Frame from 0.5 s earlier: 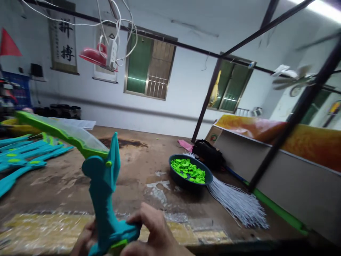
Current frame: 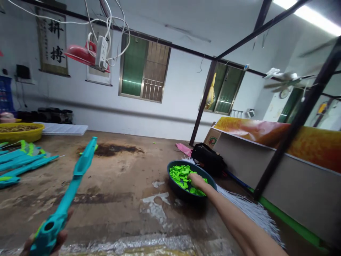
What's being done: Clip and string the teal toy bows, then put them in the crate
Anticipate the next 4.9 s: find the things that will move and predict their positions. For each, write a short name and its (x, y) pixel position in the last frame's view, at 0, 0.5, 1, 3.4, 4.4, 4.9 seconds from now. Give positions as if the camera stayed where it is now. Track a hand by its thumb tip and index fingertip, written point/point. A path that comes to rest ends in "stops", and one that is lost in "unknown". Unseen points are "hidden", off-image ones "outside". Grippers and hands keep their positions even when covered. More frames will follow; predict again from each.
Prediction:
teal toy bow with green limbs: (85, 239) (83, 209) (47, 236) outside hidden outside
right hand: (184, 179)/(185, 176) (186, 172)/(187, 175) (115, 215)/(118, 223) (237, 238)/(240, 231) outside outside

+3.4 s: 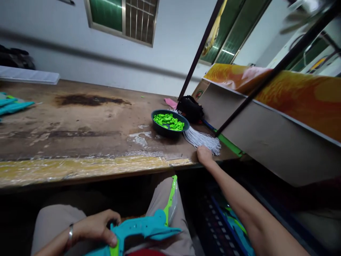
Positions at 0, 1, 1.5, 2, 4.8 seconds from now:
teal toy bow with green limbs: (120, 235) (167, 226) (150, 219) (165, 208) (44, 235)
white bowstring: hidden (173, 189) (199, 195) (194, 202) (49, 210)
left hand: (113, 248)/(120, 229) (175, 215)/(176, 218) (173, 193)/(168, 196) (184, 184)/(181, 177) (15, 206)/(35, 204)
right hand: (194, 153)/(197, 150) (189, 171)/(183, 169) (202, 162)/(199, 157) (189, 176)/(188, 179) unknown

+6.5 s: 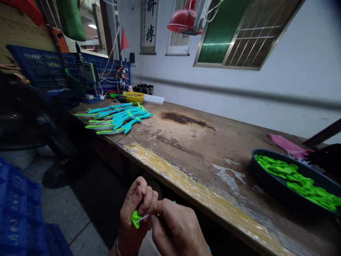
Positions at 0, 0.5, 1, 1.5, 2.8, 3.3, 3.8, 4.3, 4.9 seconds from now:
teal toy bow with green limbs: (137, 219) (138, 221) (139, 222) hidden (163, 222) (165, 226) (163, 226) (164, 230) (163, 233)
white bowstring: (144, 218) (146, 220) (145, 221) (206, 236) (167, 198) (171, 199) (169, 200) (174, 214) (170, 203)
right hand: (157, 216)/(146, 219) (159, 220)/(147, 220) (157, 221)/(146, 224) (154, 209)/(149, 210) (171, 197)/(171, 205) (168, 199)/(172, 203) (169, 200)/(173, 205) (174, 203)/(172, 208) (176, 204)/(168, 206)

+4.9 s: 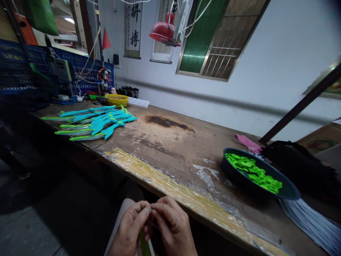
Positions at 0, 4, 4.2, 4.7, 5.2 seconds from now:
teal toy bow with green limbs: (144, 243) (122, 134) stops
teal toy bow with green limbs: hidden (159, 165) (170, 180) (165, 202) (169, 205)
small green plastic clip: hidden (243, 167) (208, 176) (185, 209) (183, 216)
left hand: (151, 205)/(151, 218) (161, 148)/(156, 144) (171, 159)/(169, 156) (161, 176)/(161, 175) (168, 194)/(170, 194)
right hand: (156, 210)/(148, 213) (245, 159)/(243, 165) (209, 179)/(202, 167) (188, 213)/(188, 207) (185, 219)/(181, 209)

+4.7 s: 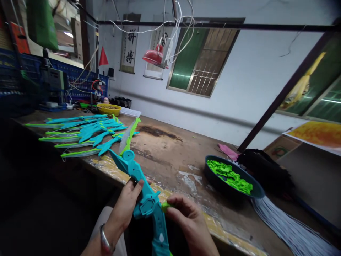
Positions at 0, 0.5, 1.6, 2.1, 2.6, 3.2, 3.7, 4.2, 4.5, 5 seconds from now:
teal toy bow with green limbs: (149, 203) (152, 205) (160, 185) (154, 183) (149, 181) (150, 191) (151, 191) (152, 193) (149, 193) (155, 201)
small green plastic clip: (165, 206) (163, 213) (173, 197) (167, 180) (158, 181) (158, 189) (157, 196) (157, 198) (154, 197) (162, 204)
left hand: (146, 178)/(147, 179) (151, 193)/(153, 195) (155, 189)/(162, 176) unknown
right hand: (166, 209)/(169, 205) (164, 215)/(163, 208) (177, 203)/(171, 195) (169, 182)/(168, 177) (158, 177)/(158, 174) (159, 185)/(161, 185) (160, 191)/(160, 194) (161, 193)/(162, 200) (162, 198)/(155, 195) (166, 204)/(161, 201)

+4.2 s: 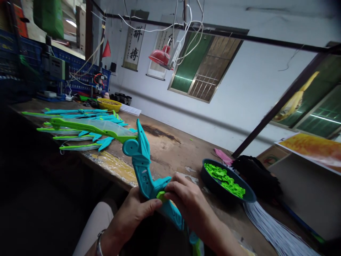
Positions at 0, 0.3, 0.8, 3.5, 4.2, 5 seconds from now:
teal toy bow with green limbs: (156, 191) (153, 190) (158, 198) (148, 155) (157, 171) (174, 199)
small green plastic clip: hidden hidden hidden hidden (211, 159) (183, 205)
left hand: (163, 200)/(160, 202) (160, 198)/(158, 200) (164, 208)/(160, 205) (137, 155)/(142, 150) (156, 172)/(154, 175) (180, 208)/(180, 196)
right hand: (165, 191)/(166, 198) (166, 196)/(159, 192) (169, 201)/(165, 198) (212, 176)/(215, 177) (209, 158)/(215, 164) (187, 205)/(189, 207)

